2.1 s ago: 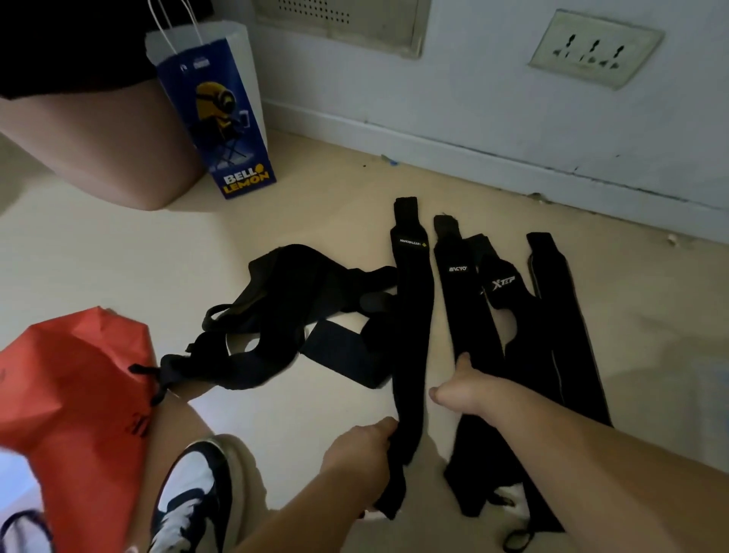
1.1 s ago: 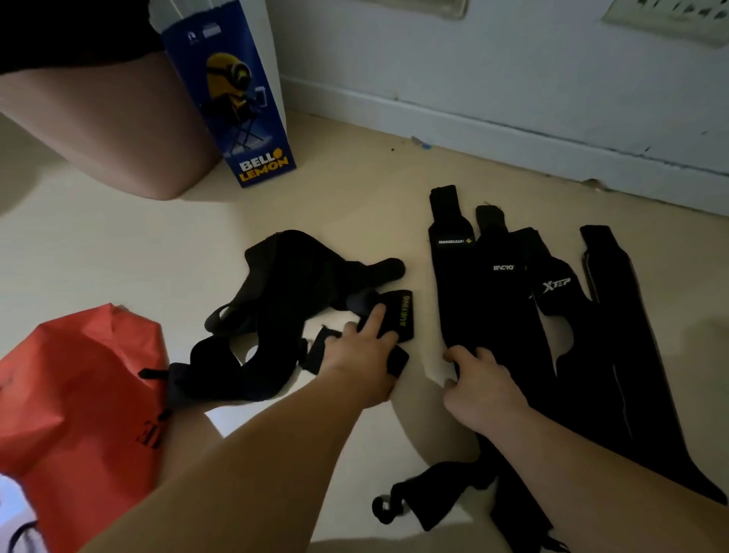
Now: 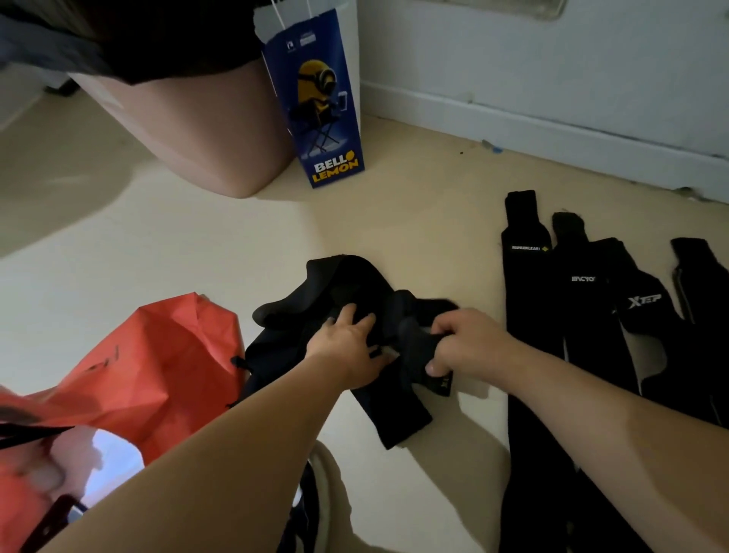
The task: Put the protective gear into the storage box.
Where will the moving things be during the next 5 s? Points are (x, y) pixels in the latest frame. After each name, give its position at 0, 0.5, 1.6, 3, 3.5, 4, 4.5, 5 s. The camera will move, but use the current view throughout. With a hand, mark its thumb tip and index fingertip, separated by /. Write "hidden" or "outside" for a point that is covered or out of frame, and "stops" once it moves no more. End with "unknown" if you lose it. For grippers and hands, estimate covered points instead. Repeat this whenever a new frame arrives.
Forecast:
black XUEYING wrist wrap: (410, 371) (456, 348) (483, 376) (465, 374) (468, 334) (584, 306) hidden hidden
black XUEYING wrist wrap: (355, 296) (364, 297) (367, 295) (375, 313) (359, 304) (84, 209) hidden hidden
pair of black XUEYING wrist wraps: (279, 348) (279, 348) (279, 348) (279, 348) (289, 421) hidden hidden hidden
left hand: (388, 353)/(372, 312) (393, 359)/(372, 318) (396, 332)/(401, 323) (414, 346)/(403, 338) (374, 262)/(366, 248) unknown
right hand: (436, 376)/(444, 360) (478, 310)/(485, 309) (484, 299)/(493, 302) (451, 302)/(453, 318) (478, 255)/(479, 272) unknown

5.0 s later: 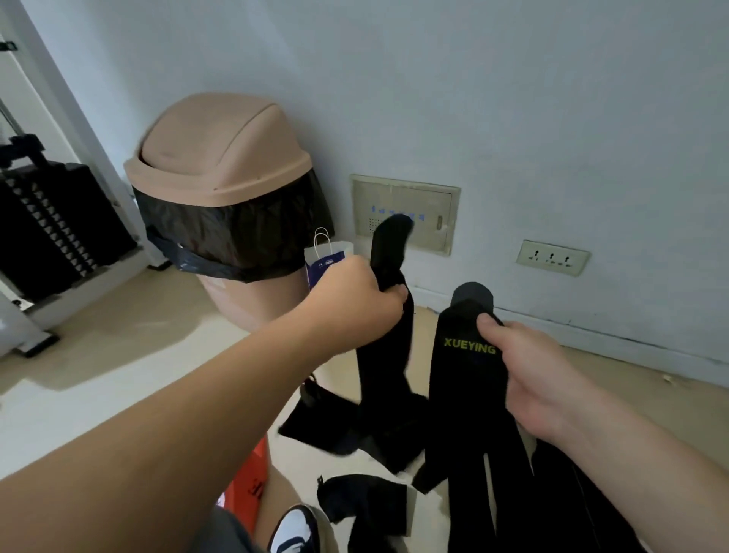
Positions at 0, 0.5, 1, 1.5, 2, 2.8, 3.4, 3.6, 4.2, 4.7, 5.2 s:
black XUEYING wrist wrap: (465, 393) (446, 413) (425, 407) (415, 421) (390, 483) (420, 394) (451, 389) (453, 396) (449, 384) (477, 376) (509, 397)
black XUEYING wrist wrap: (385, 348) (391, 333) (386, 296) (360, 327) (351, 361) (410, 355) (442, 361) (445, 363) (447, 378) (476, 376) (513, 399)
left hand: (402, 283)/(382, 300) (391, 252)/(389, 261) (364, 269)/(371, 271) (326, 273)/(336, 262) (373, 324)/(362, 317) (404, 341)/(416, 347) (429, 322)/(445, 334) (426, 324)/(450, 330) (449, 311)/(458, 319) (468, 333)/(478, 350) (499, 362)/(512, 362)
right hand: (475, 313)/(462, 321) (448, 335)/(430, 338) (435, 337)/(420, 339) (409, 352)/(409, 372) (392, 406)/(388, 423) (437, 335)/(430, 332) (460, 322)/(465, 313) (459, 321)/(465, 314) (471, 311)/(455, 317) (491, 297)/(474, 313) (513, 354)/(502, 334)

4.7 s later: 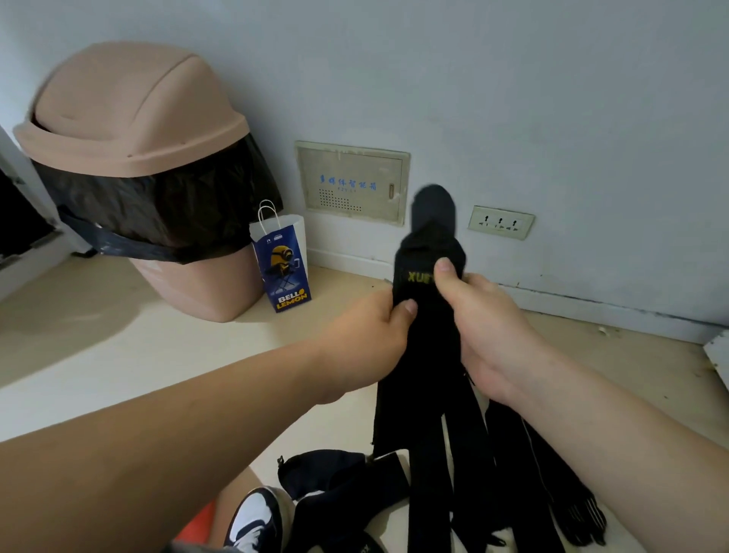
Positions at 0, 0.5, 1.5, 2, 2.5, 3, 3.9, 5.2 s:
black XUEYING wrist wrap: (424, 342) (468, 367) (348, 381) (365, 341) (361, 365) (353, 382) (377, 486) (377, 486)
black XUEYING wrist wrap: (421, 342) (458, 361) (378, 411) (384, 396) hidden hidden hidden hidden
pair of black XUEYING wrist wraps: (342, 493) (342, 493) (342, 493) (342, 493) (350, 499) (323, 515) (335, 512) (360, 455)
left hand: (412, 298)/(423, 315) (444, 326)/(457, 325) (362, 395)/(366, 379) (367, 386)/(355, 388) (362, 490)/(362, 453) (313, 494)/(306, 449) (327, 506)/(323, 509) (361, 425)/(361, 426)
right hand: (434, 259)/(419, 277) (457, 316)/(446, 297) (392, 446)/(381, 446) (382, 402)/(392, 416) (398, 429)/(404, 428) (395, 454)/(403, 446) (375, 482)/(374, 463) (376, 417)/(384, 464)

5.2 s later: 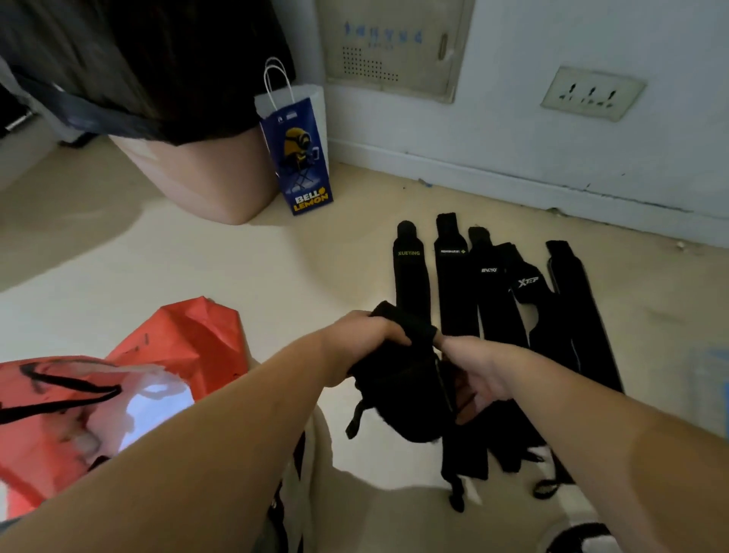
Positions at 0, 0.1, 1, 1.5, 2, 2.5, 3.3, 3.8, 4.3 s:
pair of black XUEYING wrist wraps: (404, 376) (409, 356) (394, 277) (462, 241) (454, 299) (444, 256) (448, 189) (478, 266) (426, 255)
left hand: (404, 342)/(402, 343) (408, 313)/(407, 322) (412, 151)/(421, 112) (478, 256)/(518, 194) (428, 339)/(444, 337) (433, 221)/(447, 211) outside (568, 267)/(537, 287) (521, 163)/(527, 182)
right hand: (418, 333)/(423, 382) (421, 309)/(422, 352) (474, 269)/(492, 254) (524, 158)/(502, 148) (618, 100)/(586, 78) (628, 119)/(614, 116) (479, 272)/(450, 249) (555, 143)/(515, 180) (522, 232)/(505, 156)

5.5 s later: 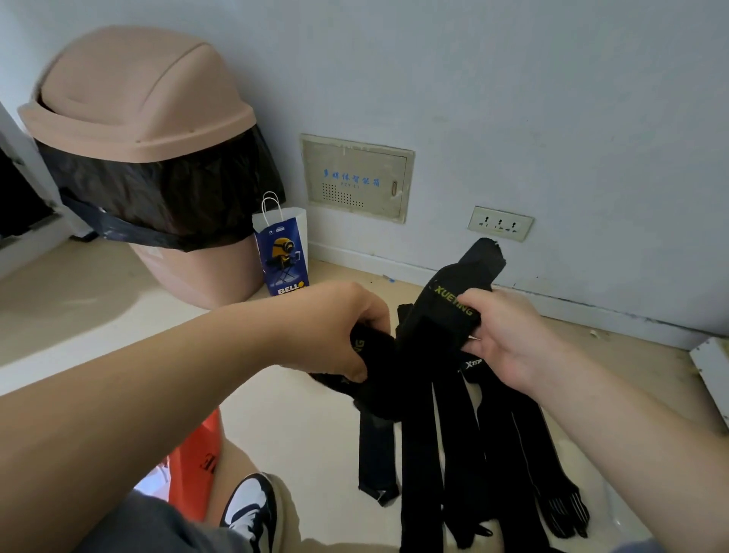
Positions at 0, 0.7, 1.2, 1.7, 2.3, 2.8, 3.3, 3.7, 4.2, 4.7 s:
pair of black XUEYING wrist wraps: (410, 348) (394, 363) (399, 349) (400, 358) (399, 349) (399, 356) (391, 357) (401, 372) (424, 346) (426, 351)
left hand: (365, 371)/(384, 347) (406, 308)/(405, 293) (371, 285)/(365, 300) (383, 299)/(382, 305) (377, 287)/(385, 309) (379, 287)/(381, 311) (385, 287)/(397, 296) (395, 310)/(384, 326) (424, 326)/(424, 326) (422, 295)/(439, 290)
right hand: (456, 305)/(447, 293) (411, 299)/(394, 324) (424, 287)/(397, 305) (449, 287)/(420, 292) (429, 288)/(405, 296) (427, 296)/(402, 304) (421, 299)/(402, 304) (423, 289)/(408, 307) (450, 270)/(435, 270) (449, 263)/(418, 282)

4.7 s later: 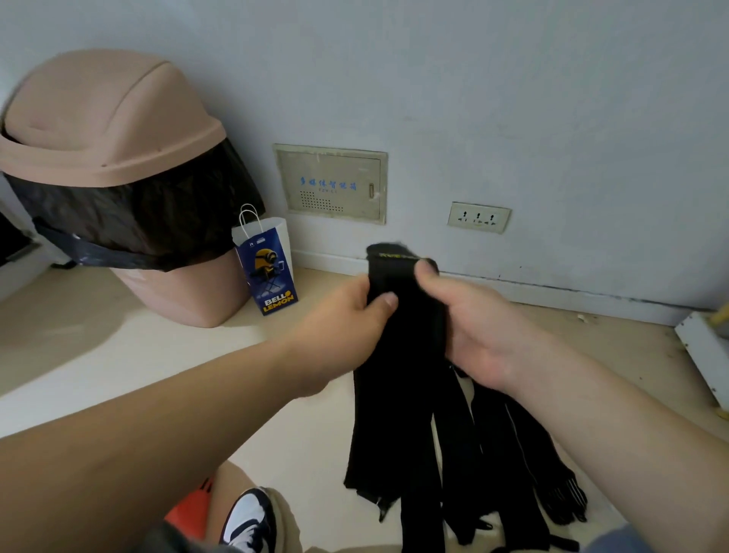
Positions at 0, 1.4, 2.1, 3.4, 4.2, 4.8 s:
pair of black XUEYING wrist wraps: (399, 353) (404, 331) (343, 345) (364, 351) (398, 366) (357, 358)
left hand: (390, 298)/(407, 292) (408, 382)/(407, 384) (367, 285)/(368, 304) (321, 320)/(355, 312) (363, 345)/(414, 321) (333, 340)/(358, 342)
right hand: (413, 264)/(386, 285) (430, 265)/(417, 264) (359, 291)/(347, 306) (372, 269)/(342, 315) (404, 274)/(374, 312) (365, 328)/(355, 304)

